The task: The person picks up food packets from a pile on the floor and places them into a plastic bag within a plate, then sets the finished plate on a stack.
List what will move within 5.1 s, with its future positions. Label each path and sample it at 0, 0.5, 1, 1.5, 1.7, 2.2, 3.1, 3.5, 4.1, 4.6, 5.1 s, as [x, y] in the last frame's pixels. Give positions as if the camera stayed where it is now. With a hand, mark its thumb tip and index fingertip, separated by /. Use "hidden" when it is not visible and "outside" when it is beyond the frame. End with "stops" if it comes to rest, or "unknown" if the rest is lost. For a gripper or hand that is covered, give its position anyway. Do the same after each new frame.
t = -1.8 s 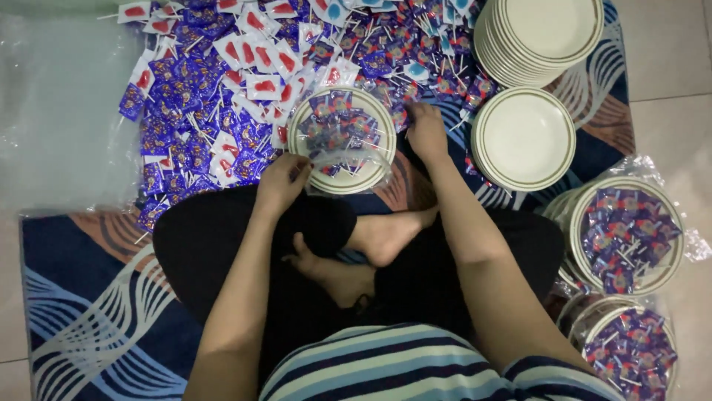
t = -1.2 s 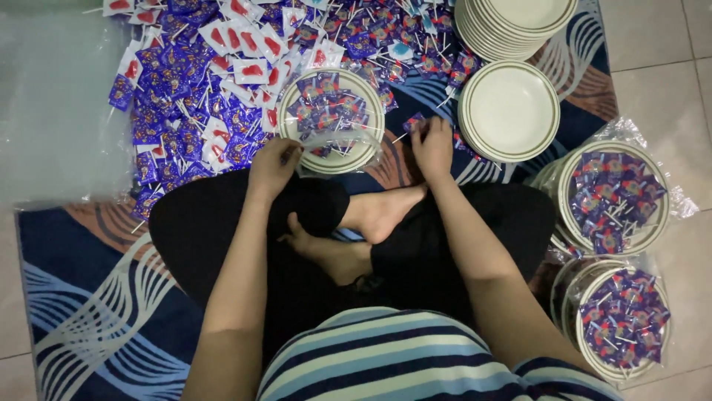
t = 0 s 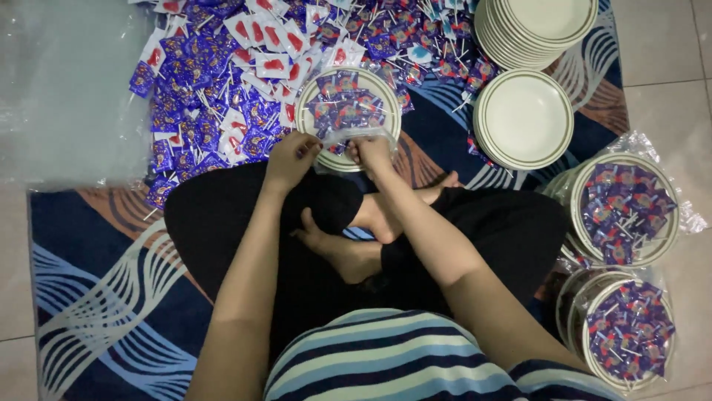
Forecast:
purple lollipop packet: [404, 102] [404, 102] [404, 102] [442, 110] [437, 106] [439, 116] [332, 142] hidden hidden hidden hidden
purple lollipop packet: hidden hidden hidden hidden hidden [412, 72] [412, 72] [412, 72] [399, 75] [425, 101] [408, 114]
right hand: [353, 138]/[350, 144] [367, 155]/[363, 148] [405, 115]/[395, 95] [449, 120]/[435, 104] [428, 129]/[422, 102] [425, 130]/[425, 130] [337, 139]/[343, 142] [403, 138]/[398, 132] [390, 83]/[395, 57] [431, 131]/[433, 131] [412, 137]/[411, 136]

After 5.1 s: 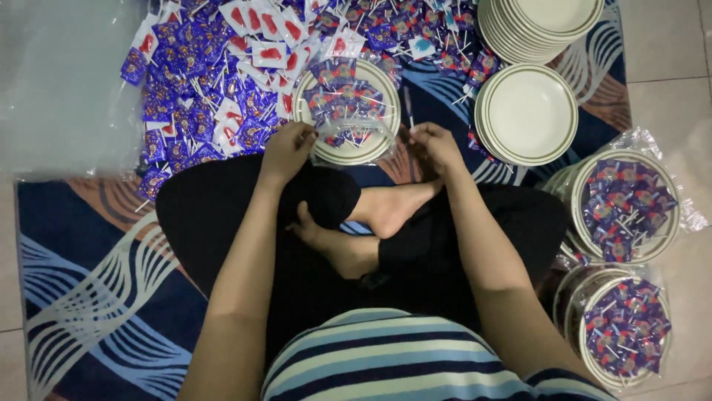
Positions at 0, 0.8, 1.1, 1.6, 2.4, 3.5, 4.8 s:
purple lollipop packet: [407, 108] [338, 139] [340, 137] hidden hidden hidden hidden
purple lollipop packet: hidden hidden hidden hidden [426, 77] [415, 151] hidden
right hand: [411, 132]/[411, 131] [355, 121]/[360, 122] [356, 111]/[352, 123] [436, 102]/[433, 94] [422, 100]/[424, 90] [428, 172]/[422, 172] [418, 87]/[411, 73]

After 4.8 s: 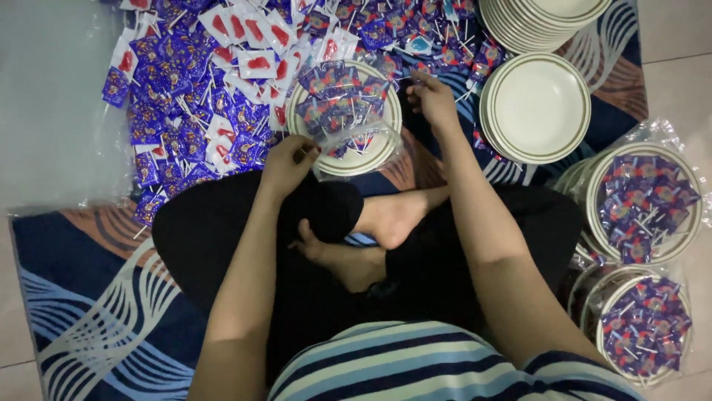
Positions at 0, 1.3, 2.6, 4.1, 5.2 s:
purple lollipop packet: [421, 74] [361, 162] hidden hidden hidden
purple lollipop packet: hidden [449, 60] [446, 54] [432, 117] [331, 145]
right hand: [419, 87]/[410, 72] [364, 180]/[368, 173] [426, 82]/[438, 45] [438, 133]/[441, 133] [328, 144]/[334, 150]

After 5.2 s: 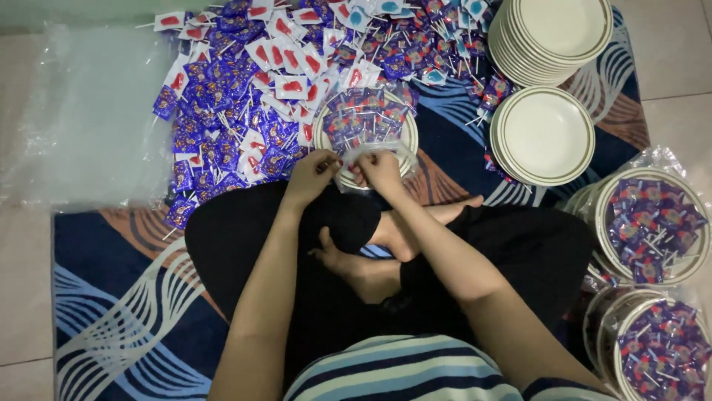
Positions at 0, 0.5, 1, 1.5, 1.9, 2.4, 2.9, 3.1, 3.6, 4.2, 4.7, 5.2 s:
purple and blue lollipop packet: hidden hidden [450, 110] [431, 128] [372, 174] [343, 175] hidden hidden hidden hidden hidden hidden
white and blue lollipop packet: hidden [481, 115] [459, 120] [455, 126] [455, 126] [455, 126] [455, 126] [456, 126] [422, 136] [373, 162] hidden hidden
right hand: [350, 162]/[355, 168] [443, 138]/[465, 117] [448, 148]/[452, 130] [446, 153]/[446, 145] [395, 191]/[390, 188] [349, 169]/[346, 168] [456, 140]/[457, 146] [439, 144]/[451, 153] [419, 172]/[421, 171] [379, 173]/[380, 169] [422, 144]/[420, 144] [440, 110]/[465, 87]

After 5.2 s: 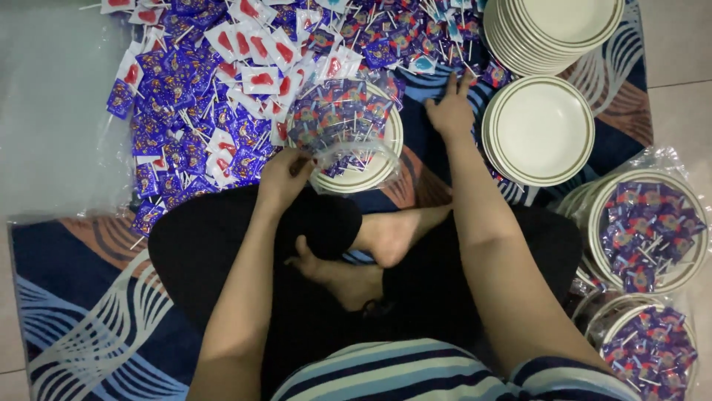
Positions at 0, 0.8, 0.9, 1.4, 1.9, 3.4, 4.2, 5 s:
purple lollipop packet: [464, 79] [437, 109] [421, 123] [416, 138] [350, 189] hidden hidden hidden
white and blue lollipop packet: [422, 65] [422, 65] [422, 65] [422, 65] [422, 65] [417, 80] [383, 210] [362, 169]
right hand: [427, 99]/[455, 73] [427, 133]/[434, 104] [416, 150]/[420, 123] [435, 141]/[435, 140] [375, 186]/[375, 183] [421, 102]/[422, 81] [385, 208]/[385, 199] [384, 174]/[379, 169]

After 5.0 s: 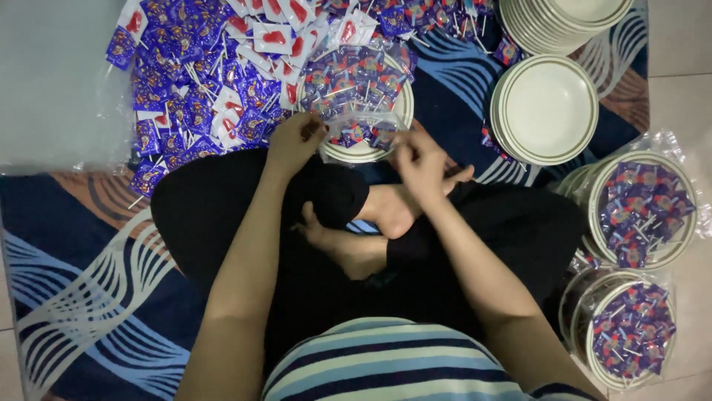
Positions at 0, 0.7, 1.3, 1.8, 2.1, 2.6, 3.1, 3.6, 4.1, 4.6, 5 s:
purple lollipop packet: hidden hidden [428, 106] [383, 141] [377, 138] hidden hidden hidden hidden hidden hidden
purple lollipop packet: hidden hidden [443, 68] [443, 68] [443, 68] [443, 68] [444, 91] [407, 147] [359, 141] hidden hidden
right hand: [397, 142]/[393, 137] [403, 48]/[408, 2] [432, 121]/[431, 115] [388, 160]/[383, 150] [362, 160]/[356, 150] [428, 105]/[427, 88] [444, 102]/[444, 95] [419, 144]/[417, 139] [357, 152]/[358, 146] [440, 110]/[437, 111] [442, 80]/[460, 40]

